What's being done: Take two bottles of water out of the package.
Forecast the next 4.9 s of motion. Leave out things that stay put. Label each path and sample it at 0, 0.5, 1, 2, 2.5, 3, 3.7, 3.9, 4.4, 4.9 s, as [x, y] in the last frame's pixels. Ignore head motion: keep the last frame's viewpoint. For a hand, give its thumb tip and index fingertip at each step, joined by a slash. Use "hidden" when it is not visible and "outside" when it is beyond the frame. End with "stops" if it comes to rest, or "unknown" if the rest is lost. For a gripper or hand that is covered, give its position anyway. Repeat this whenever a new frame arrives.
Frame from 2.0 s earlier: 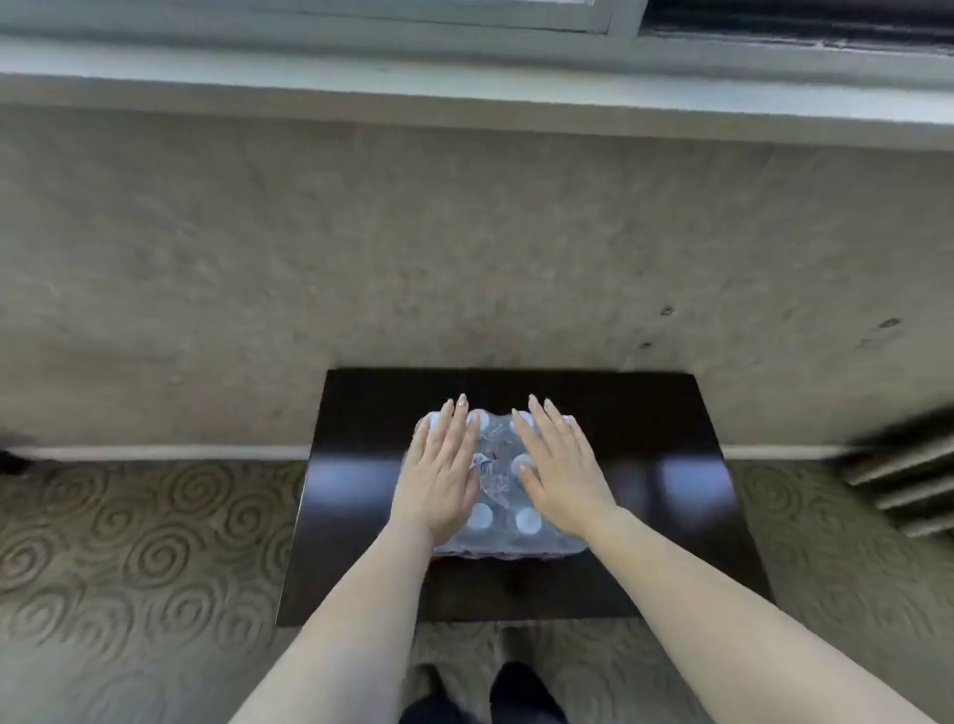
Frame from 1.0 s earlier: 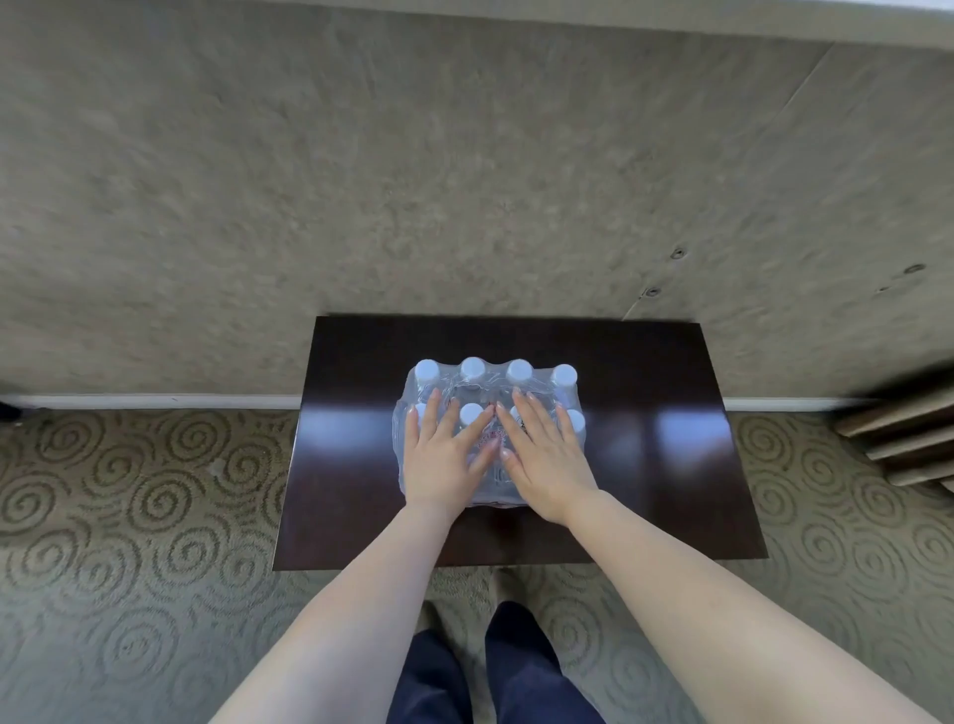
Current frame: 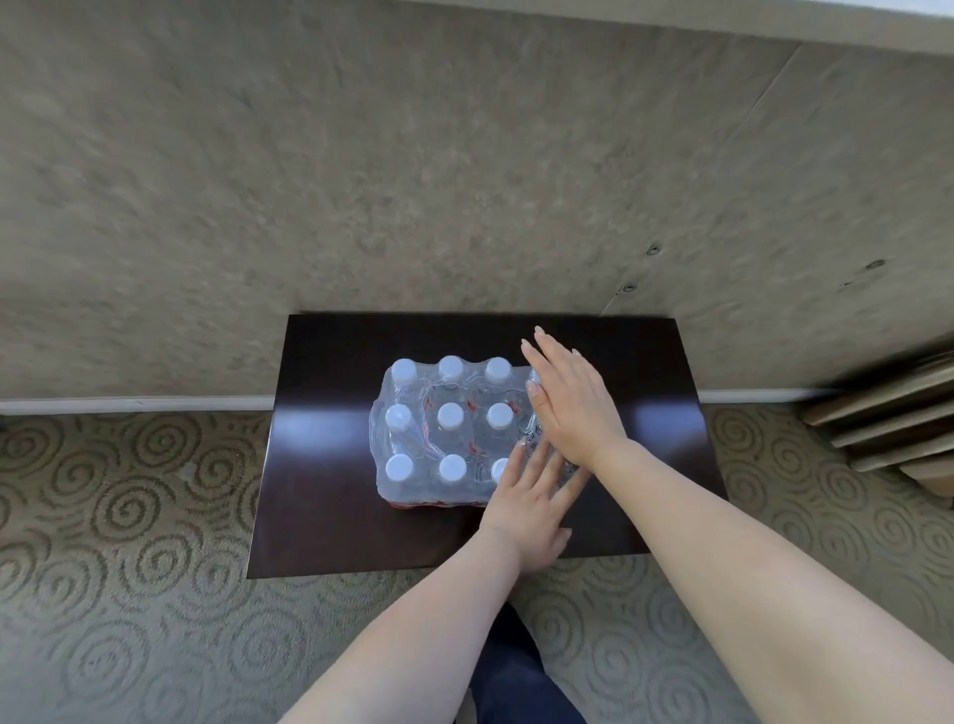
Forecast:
clear water bottle with white cap and red-white label: [452, 422] [452, 422] [451, 416] [449, 402] [452, 361] [452, 366] [452, 364] [449, 365] [445, 367] [432, 344]
clear water bottle with white cap and red-white label: [499, 422] [499, 422] [499, 422] [499, 422] [499, 422] [499, 422] [499, 422] [499, 422] [509, 392] [512, 339]
left hand: [569, 518]/[583, 450] [546, 516]/[577, 497] [464, 432]/[469, 397] [463, 388]/[457, 355] [459, 310]/[462, 273] [459, 289]/[450, 268] [456, 289]/[463, 318] [452, 287]/[458, 317] [442, 288]/[453, 314] [418, 247]/[431, 278]
right hand: [535, 380]/[528, 342] [523, 382]/[517, 342] [513, 385]/[509, 345] [523, 385]/[517, 346] [527, 374]/[521, 334] [507, 394]/[500, 370] [493, 428]/[495, 411] [493, 427]/[503, 410] [505, 365]/[514, 346] [496, 247]/[506, 264]

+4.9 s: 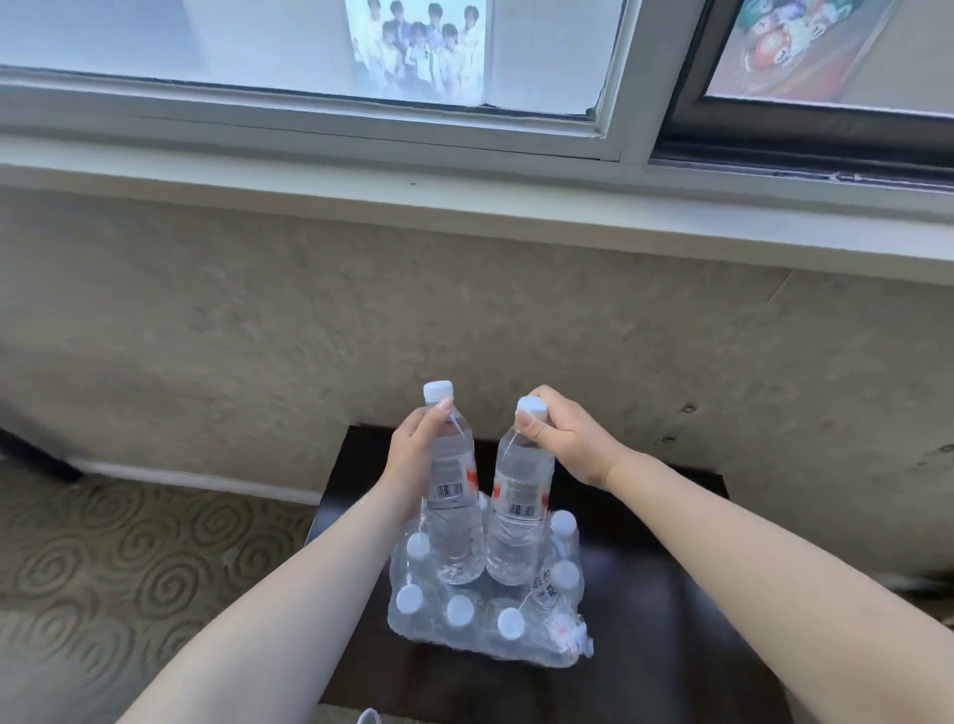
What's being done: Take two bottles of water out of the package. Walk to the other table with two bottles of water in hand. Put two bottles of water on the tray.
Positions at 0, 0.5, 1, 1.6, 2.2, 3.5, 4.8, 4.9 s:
clear water bottle with white cap and red-white label: [452, 487] [286, 567] outside outside outside outside outside outside
clear water bottle with white cap and red-white label: [520, 494] [369, 538] outside outside outside outside outside outside
left hand: [452, 402]/[461, 425] [258, 461]/[272, 484] outside outside outside outside outside outside
right hand: [514, 412]/[524, 424] [317, 436]/[334, 447] outside outside outside outside outside outside

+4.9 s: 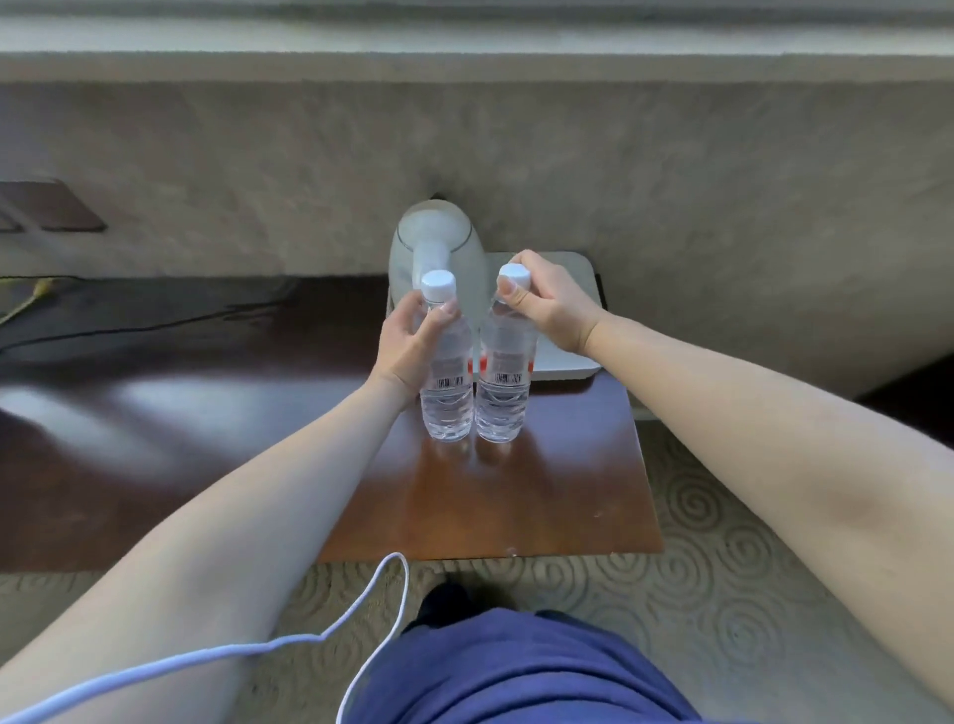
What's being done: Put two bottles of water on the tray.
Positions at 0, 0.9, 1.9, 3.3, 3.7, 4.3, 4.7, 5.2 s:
clear water bottle with white cap and red-white label: [444, 363] [424, 378] [419, 377] [533, 244] [537, 239] [534, 232] stops
clear water bottle with white cap and red-white label: [507, 358] [476, 379] [476, 380] [593, 241] [584, 235] [582, 223] [579, 227] [571, 227]
left hand: [456, 303]/[457, 300] [447, 361]/[444, 330] [447, 394]/[435, 295] [543, 271]/[537, 208] [546, 254]/[533, 205] [564, 235]/[532, 206] [557, 207]/[532, 195] [529, 214]/[533, 190]
right hand: [494, 281]/[503, 291] [469, 329]/[485, 326] [470, 378]/[503, 312] [588, 265]/[589, 204] [577, 256]/[584, 201] [571, 236]/[576, 173] [572, 213]/[572, 188] [556, 203]/[574, 189]

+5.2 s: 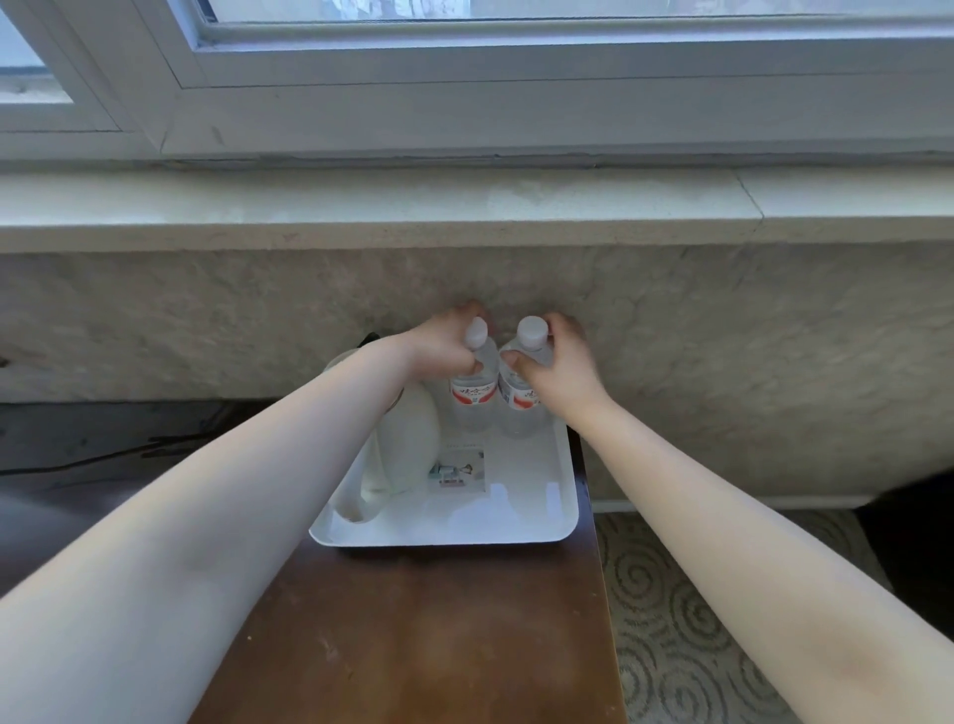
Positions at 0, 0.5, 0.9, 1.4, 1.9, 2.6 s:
left hand: [475, 364]/[480, 335] [468, 373]/[478, 308] [462, 407]/[436, 363] [479, 429]/[474, 439] [474, 465]/[469, 437] [477, 452]/[472, 426]
right hand: [506, 352]/[529, 334] [500, 343]/[530, 328] [521, 408]/[534, 383] [517, 433]/[523, 430] [525, 447]/[517, 427] [514, 448]/[512, 426]

